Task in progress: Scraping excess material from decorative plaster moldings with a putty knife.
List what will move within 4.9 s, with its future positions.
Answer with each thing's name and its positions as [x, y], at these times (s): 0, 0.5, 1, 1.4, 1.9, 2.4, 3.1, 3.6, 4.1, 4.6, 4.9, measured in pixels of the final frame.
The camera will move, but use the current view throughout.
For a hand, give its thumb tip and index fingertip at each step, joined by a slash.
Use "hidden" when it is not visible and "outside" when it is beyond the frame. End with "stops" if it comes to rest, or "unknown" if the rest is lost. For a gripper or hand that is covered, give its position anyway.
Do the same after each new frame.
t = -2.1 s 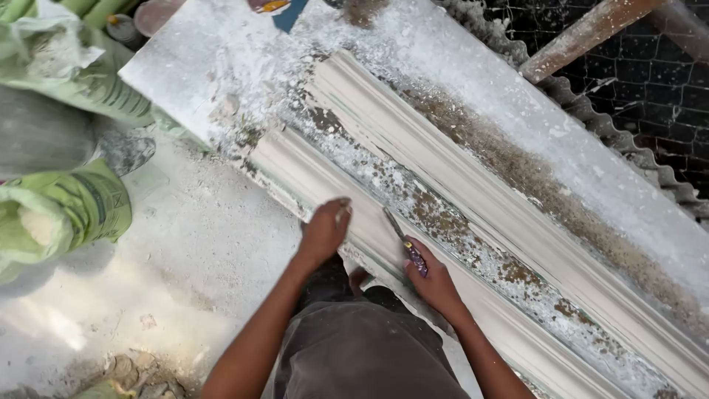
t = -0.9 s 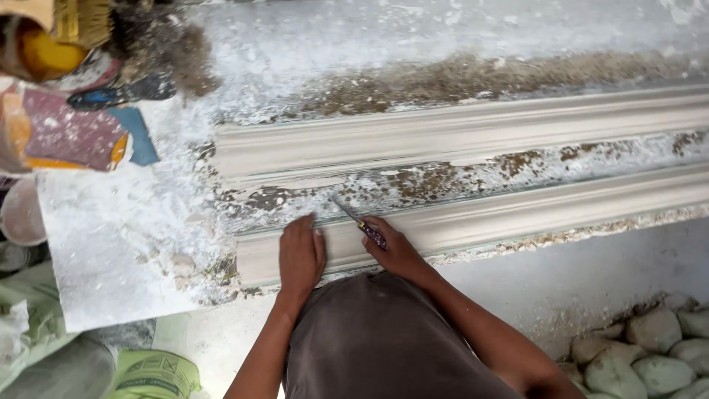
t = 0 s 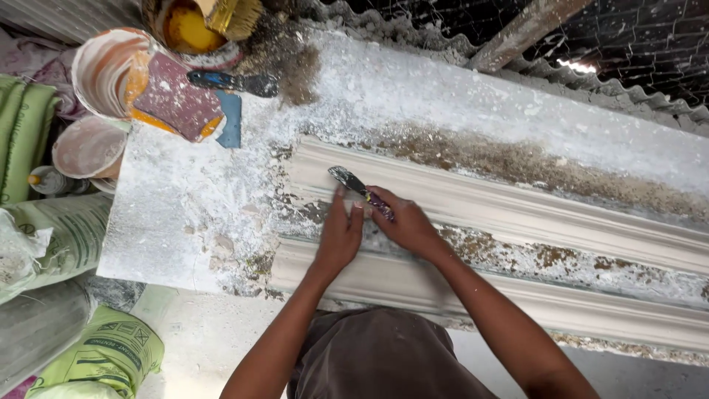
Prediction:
putty knife with purple patterned handle: [363, 192] [328, 127] [311, 123] [234, 87] [251, 107] [269, 98] [335, 119] [349, 118] [379, 124] [401, 134] [434, 142]
left hand: [356, 203]/[348, 186] [308, 136]/[307, 125] [285, 132]/[288, 124] [239, 88]/[220, 74] [252, 115]/[261, 108] [269, 99]/[288, 109] [349, 137]/[342, 127] [357, 133]/[357, 127] [391, 144]/[390, 134] [415, 155]/[414, 145] [446, 164]/[437, 152]
right hand: [371, 212]/[370, 186] [341, 137]/[333, 125] [326, 130]/[315, 118] [251, 123]/[252, 97] [472, 227]/[487, 209] [470, 233]/[489, 219] [468, 231]/[487, 215] stops

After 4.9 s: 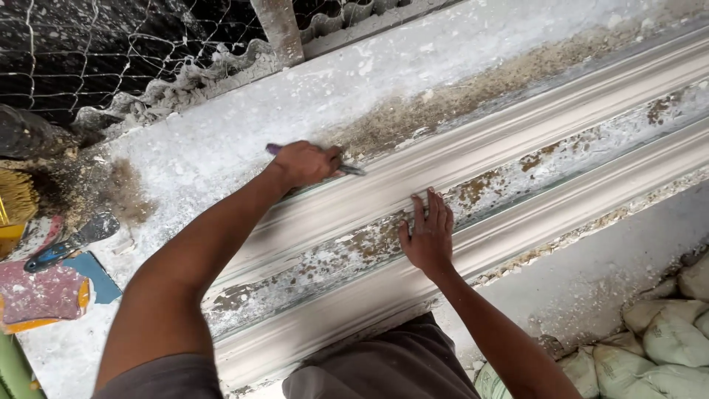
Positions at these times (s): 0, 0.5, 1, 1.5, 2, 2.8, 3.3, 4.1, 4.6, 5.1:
putty knife with purple patterned handle: [316, 161] [324, 150] [328, 168] [337, 159] [322, 167] [350, 156] [358, 148] [365, 137] [391, 136] [422, 122]
left hand: [340, 174]/[329, 164] [353, 164]/[347, 149] [354, 169]/[336, 157] [361, 165]/[355, 153] [340, 172]/[338, 159] [366, 159]/[367, 148] [374, 154]/[375, 143] [388, 147]/[380, 137] [418, 143]/[404, 137] [445, 127]/[432, 123]
right hand: [404, 220]/[414, 193] [406, 222]/[417, 192] [524, 154]/[534, 125] [520, 157]/[533, 128] [520, 157]/[533, 127] [517, 158]/[531, 129] [515, 159]/[530, 129] [513, 160]/[527, 132] stops

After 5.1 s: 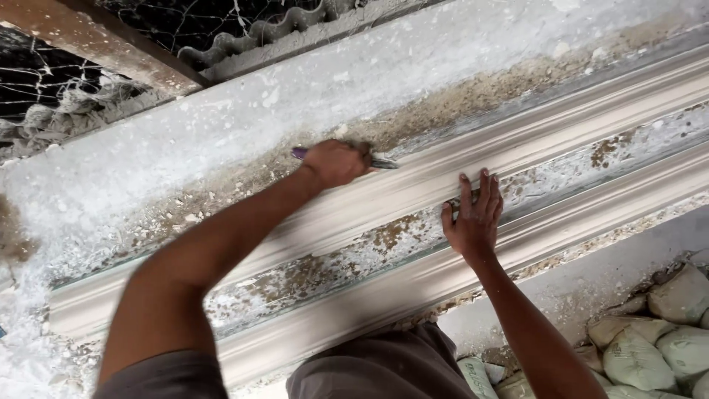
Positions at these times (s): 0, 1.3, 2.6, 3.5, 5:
putty knife with purple patterned handle: [345, 158] [341, 148] [372, 149] [410, 124] [518, 89]
left hand: [367, 167]/[359, 159] [373, 163]/[370, 156] [409, 158]/[393, 141] [444, 141]/[424, 130] [550, 100]/[520, 101]
right hand: [447, 202]/[464, 173] [536, 173]/[550, 140] [603, 147]/[624, 117] [599, 146]/[624, 116] [590, 145]/[610, 116]

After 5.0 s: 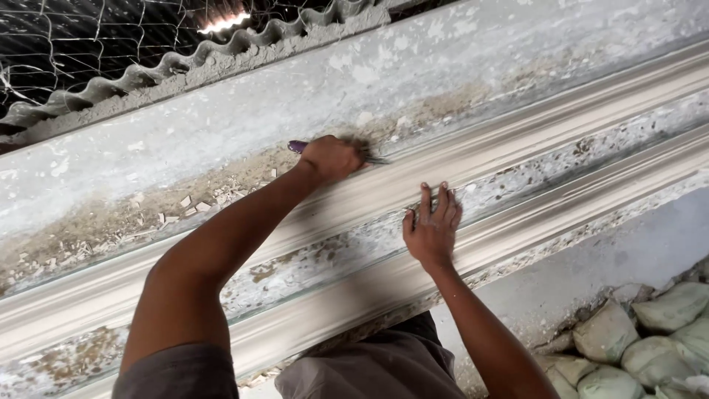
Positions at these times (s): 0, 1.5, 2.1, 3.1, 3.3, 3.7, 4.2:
putty knife with purple patterned handle: [338, 154] [371, 146] [392, 142] [443, 126] [421, 127] [496, 106] [513, 104]
left hand: [366, 167]/[347, 164] [378, 154]/[383, 141] [401, 146]/[398, 150] [461, 135]/[447, 134] [447, 135]/[430, 135] [516, 115]/[502, 119] [525, 114]/[514, 115]
right hand: [410, 211]/[425, 184] [555, 161]/[574, 134] [551, 165]/[571, 137] [548, 162]/[570, 135] [550, 162]/[572, 135] [554, 163]/[576, 137] [573, 188]/[581, 155]

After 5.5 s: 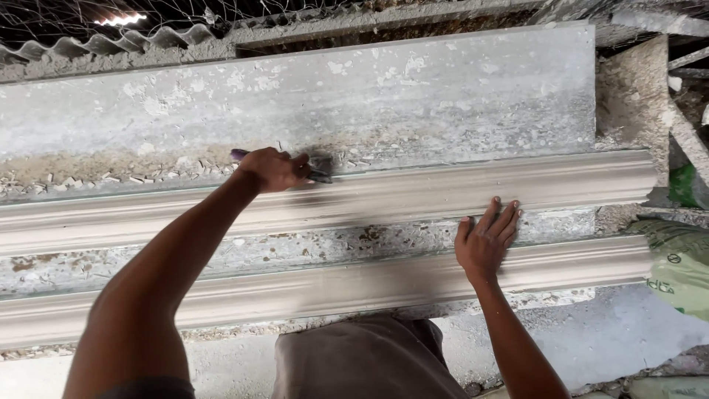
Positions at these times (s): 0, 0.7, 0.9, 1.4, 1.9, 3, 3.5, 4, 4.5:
putty knife with purple patterned handle: [282, 166] [344, 157] [392, 159] [319, 203] [301, 193] [385, 163] [427, 152] [447, 149] [432, 146]
left hand: [301, 176]/[310, 171] [361, 171]/[371, 166] [407, 169]/[408, 167] [326, 201]/[332, 183] [319, 183]/[320, 176] [388, 173]/[402, 162] [432, 155]/[448, 152] [450, 157]/[462, 154] [438, 157]/[444, 153]
right hand: [468, 220]/[498, 199] [468, 220]/[498, 199] [467, 223]/[498, 203] [440, 258]/[459, 235] [452, 290]/[463, 272] [593, 224]/[623, 204] [596, 217]/[626, 199] stops

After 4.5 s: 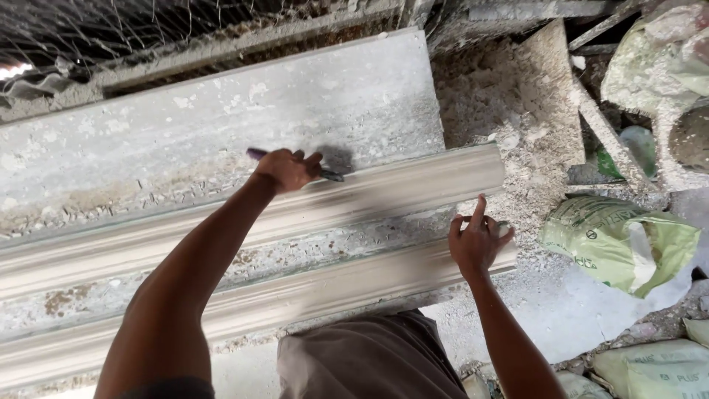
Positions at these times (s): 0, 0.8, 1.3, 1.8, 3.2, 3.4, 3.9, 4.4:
putty knife with purple patterned handle: [296, 165] [327, 158] [339, 160] [364, 153] [430, 136] [416, 138] [382, 170] [230, 343]
left hand: [303, 176]/[312, 171] [333, 166]/[343, 159] [347, 168]/[359, 161] [372, 160]/[381, 153] [441, 140]/[435, 139] [437, 143]/[439, 132] [404, 178]/[402, 167] [238, 337]/[239, 327]
right hand: [461, 218]/[483, 196] [458, 220]/[483, 197] [459, 219]/[483, 198] [459, 218]/[483, 197] [450, 219]/[474, 197] [450, 221]/[473, 199] [446, 219]/[470, 196] [445, 232]/[463, 212]

